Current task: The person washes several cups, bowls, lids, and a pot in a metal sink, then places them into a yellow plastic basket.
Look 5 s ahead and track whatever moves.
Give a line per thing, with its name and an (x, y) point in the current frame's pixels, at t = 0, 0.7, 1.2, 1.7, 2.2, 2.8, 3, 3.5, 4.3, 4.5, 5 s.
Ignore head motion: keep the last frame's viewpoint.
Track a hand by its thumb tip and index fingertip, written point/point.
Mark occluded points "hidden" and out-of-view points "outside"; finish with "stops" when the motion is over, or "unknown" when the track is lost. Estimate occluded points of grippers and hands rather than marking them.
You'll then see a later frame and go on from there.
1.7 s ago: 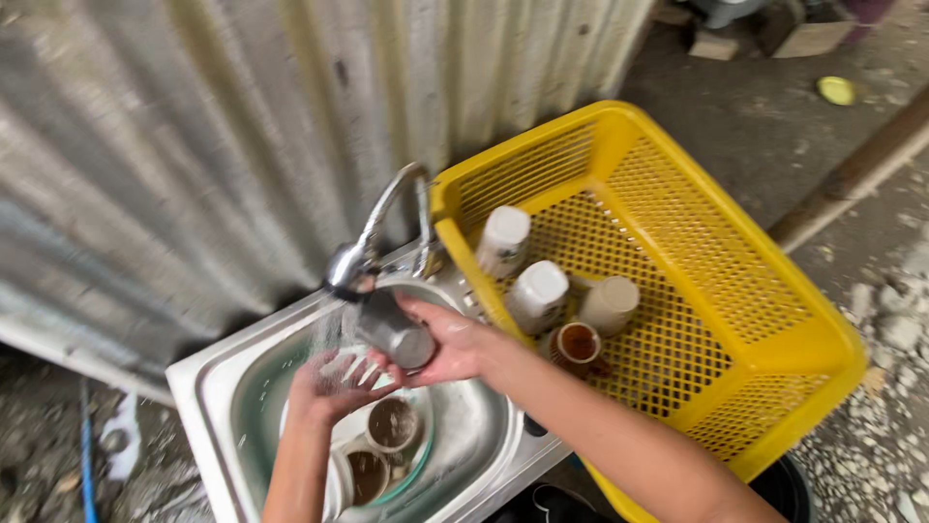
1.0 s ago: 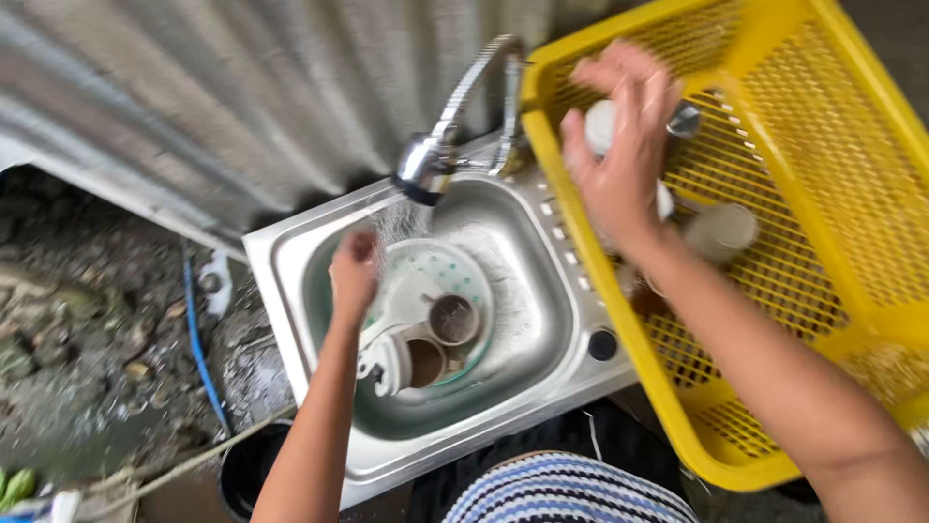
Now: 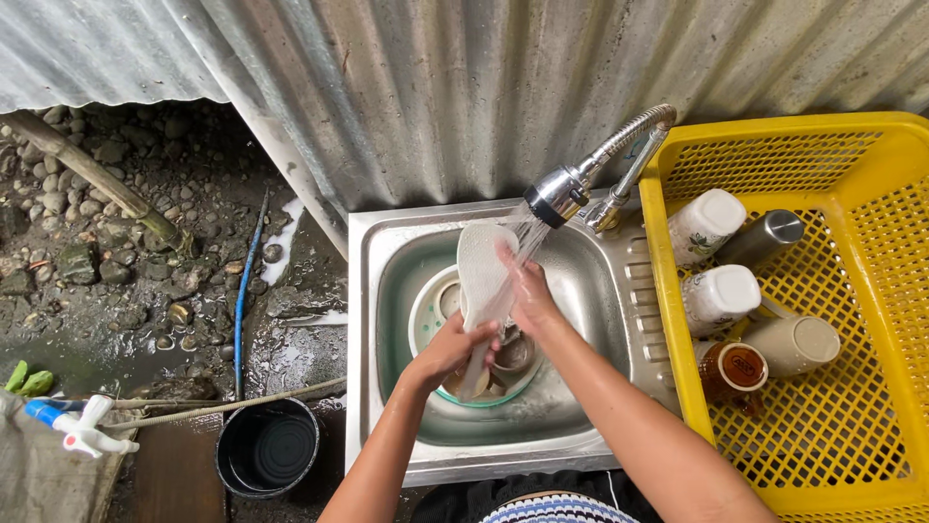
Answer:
white rice paddles: (483, 283) (481, 275) (488, 286) (684, 223) (832, 281) stops
cream mug with logo on base: (511, 350) (511, 350) (511, 350) (511, 350) (511, 350) (462, 272) (472, 276) (465, 295) (474, 296) (475, 294) (466, 290)
left hand: (495, 322)/(494, 320) (487, 310)/(452, 262) (502, 321)/(492, 292) (548, 290)/(533, 213) (507, 254)/(502, 236) (437, 247)/(455, 235) (473, 235)/(496, 249) (454, 256)/(478, 261) (465, 259)/(492, 266) (462, 257)/(483, 259) (454, 248)/(476, 252)
right hand: (500, 249)/(492, 243) (489, 261)/(483, 247) (490, 263)/(495, 233) (678, 245)/(705, 224) (576, 296)/(576, 278) (446, 261)/(461, 271) (468, 308)/(475, 287) (458, 321)/(469, 307) (463, 325)/(484, 314) (459, 320)/(474, 307) (479, 254)/(489, 245)

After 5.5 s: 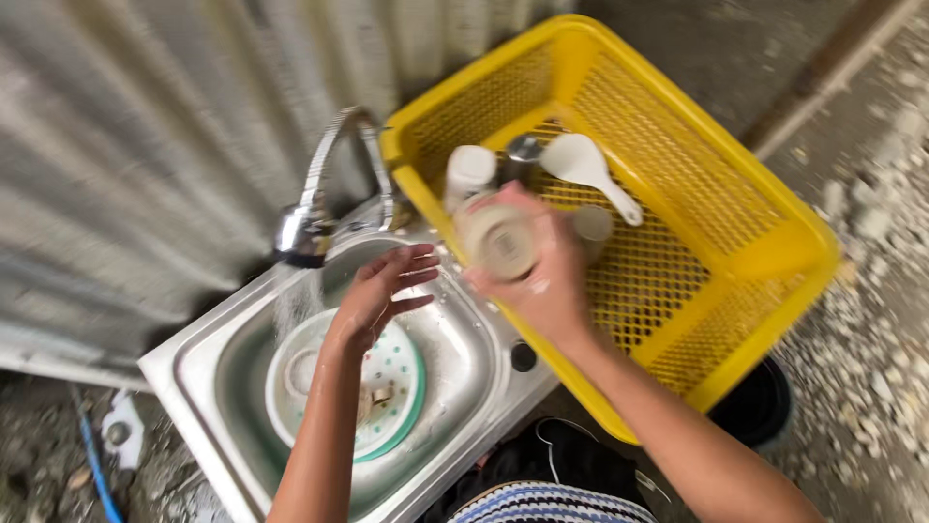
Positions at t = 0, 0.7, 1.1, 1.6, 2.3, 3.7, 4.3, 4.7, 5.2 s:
cream mug with logo on base: (504, 243) (623, 261) stops
beige mug: (364, 398) (364, 398) (355, 353) (334, 321) (356, 303) (600, 208) stops
white tumbler lid: (302, 372) (302, 372) hidden hidden hidden hidden (318, 373) (324, 356) (362, 332)
left hand: (401, 253)/(424, 256) (322, 306)/(321, 296) (318, 377)/(321, 362) (308, 311)/(331, 297) (326, 303)/(355, 292) (355, 340)/(329, 332) (308, 369)/(364, 342) (303, 331)/(363, 313) (337, 304)/(386, 295)
right hand: (472, 280)/(510, 206) (421, 312)/(419, 281) (361, 382)/(364, 373) (337, 346)/(349, 338) (347, 337)/(334, 282) (444, 266)/(443, 213) (380, 322)/(369, 302) (358, 373)/(325, 334) (375, 277)/(374, 283)

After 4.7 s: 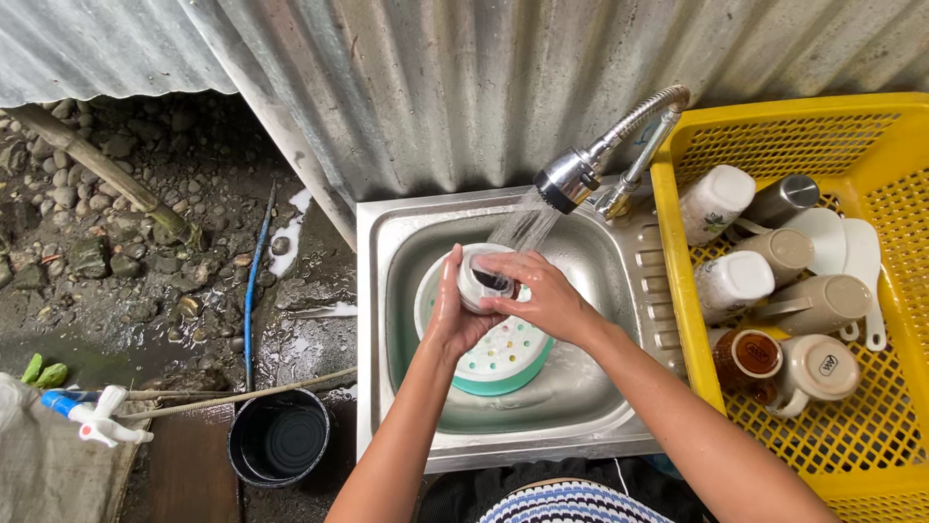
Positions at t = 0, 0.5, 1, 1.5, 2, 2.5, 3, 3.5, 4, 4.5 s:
white tumbler lid: (488, 278) (509, 277) (509, 265) (516, 264) (716, 318) (771, 401) (753, 450) stops
white perforated steamer tray: (485, 320) (485, 320) (485, 320) (485, 320) (485, 320) (485, 320) (485, 320) (497, 321) (467, 263) (529, 307)
left hand: (453, 247)/(505, 261) (488, 241)/(532, 257) (494, 232)/(535, 250) (522, 250)/(525, 238) (717, 343)/(707, 299) (757, 427)/(770, 373) (523, 267)/(516, 228) (445, 351)/(429, 321) (405, 285)/(396, 237) (476, 292)/(456, 257)
right hand: (486, 309)/(476, 260) (536, 237)/(530, 242) (530, 237)/(524, 239) (531, 252)/(527, 228) (656, 349)/(747, 281) (716, 413)/(817, 385) (653, 276)/(778, 229) (463, 329)/(461, 296) (452, 352)/(444, 318) (615, 266)/(588, 263)

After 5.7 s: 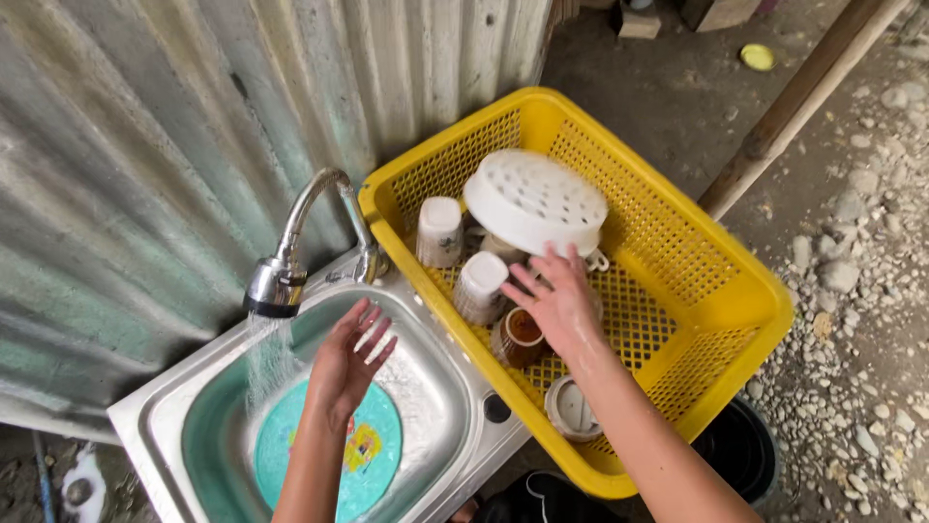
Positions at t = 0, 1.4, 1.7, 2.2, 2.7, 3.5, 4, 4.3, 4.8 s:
teal plastic plate: (328, 450) (352, 368) (341, 363) (299, 302) (385, 355) (702, 286) stops
left hand: (350, 320)/(364, 303) (308, 373)/(261, 358) (371, 368)/(350, 326) (317, 357)/(291, 322) (297, 410)/(313, 393) (381, 252)/(363, 244) (333, 455)/(325, 429) outside outside
right hand: (551, 249)/(563, 231) (364, 308)/(353, 309) (382, 310)/(366, 313) (311, 312)/(303, 304) (354, 332)/(346, 310) (522, 248)/(537, 198) (359, 356)/(345, 355) outside outside

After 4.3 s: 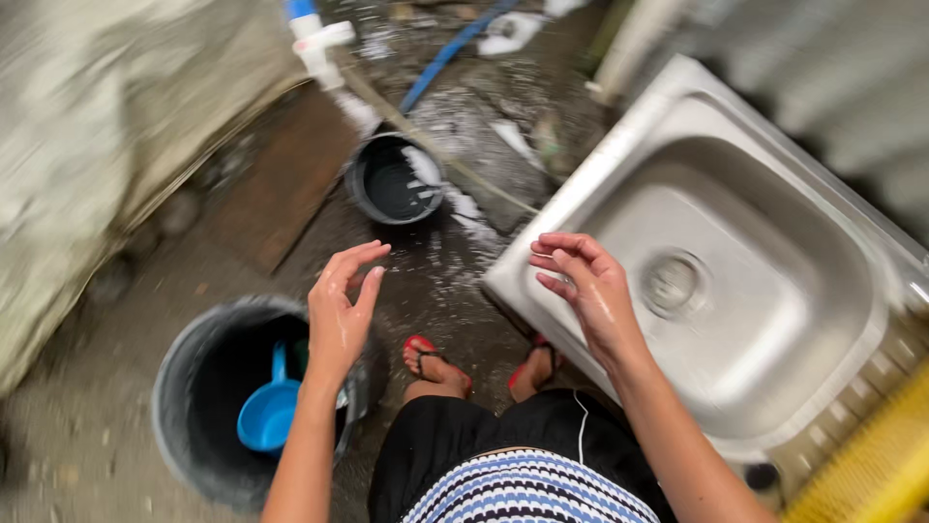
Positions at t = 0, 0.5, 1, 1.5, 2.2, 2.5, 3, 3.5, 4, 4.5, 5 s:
stack of bowls and plates: hidden hidden outside outside outside outside (209, 129) (377, 317) (550, 332) (577, 325) (577, 325)
clear round lid with gray rim: hidden hidden outside outside (21, 23) (56, 47) (111, 83) (317, 310) (553, 340) (629, 328) (606, 341)
left hand: (379, 271)/(384, 249) (213, 408)/(208, 390) (38, 286)/(29, 270) outside outside/(43, 1) outside (164, 95)/(188, 71) (345, 287)/(378, 259) (551, 315)/(555, 288) (615, 318)/(610, 265) (605, 369)/(604, 295)
right hand: (559, 252)/(545, 241) (299, 288)/(289, 290) (128, 158)/(124, 160) (22, 24)/outside outside outside (167, 141)/(228, 138) (321, 348)/(373, 386) (559, 371)/(601, 391) (681, 353)/(751, 383) (690, 332)/(723, 335)

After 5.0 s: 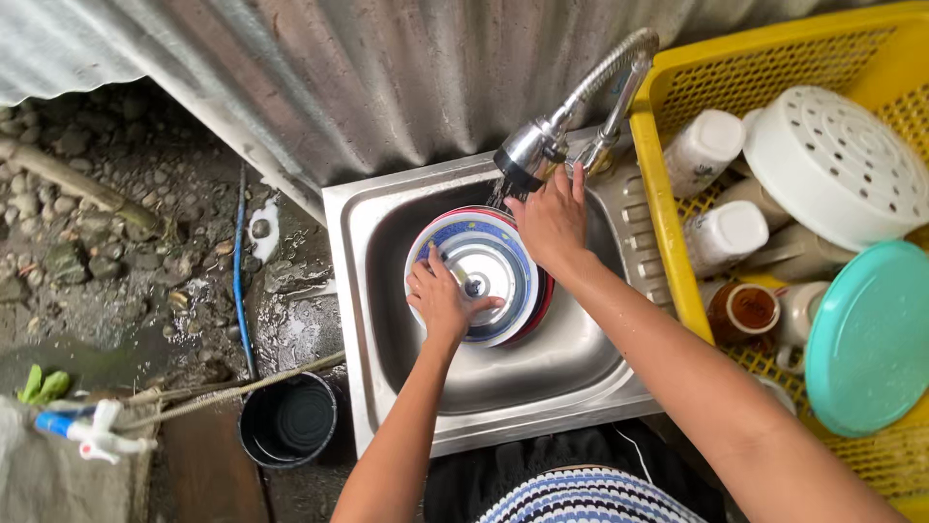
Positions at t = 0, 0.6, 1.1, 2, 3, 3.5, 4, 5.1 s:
clear round lid with gray rim: (476, 282) (483, 270) (462, 245) (473, 253) (517, 236) (508, 226) (494, 225) (653, 249)
left hand: (500, 304)/(433, 250) (455, 270)/(449, 256) (392, 234)/(430, 219) (429, 246)/(432, 234) (491, 195)/(513, 177) (476, 188)/(489, 162) (487, 212)/(483, 178) (548, 239)/(554, 207)
right hand: (512, 206)/(538, 179) (511, 241)/(529, 186) (472, 291)/(423, 256) (512, 211)/(498, 217) (523, 222)/(520, 215) (514, 198)/(511, 195) (514, 190)/(510, 193) (687, 305)/(698, 276)

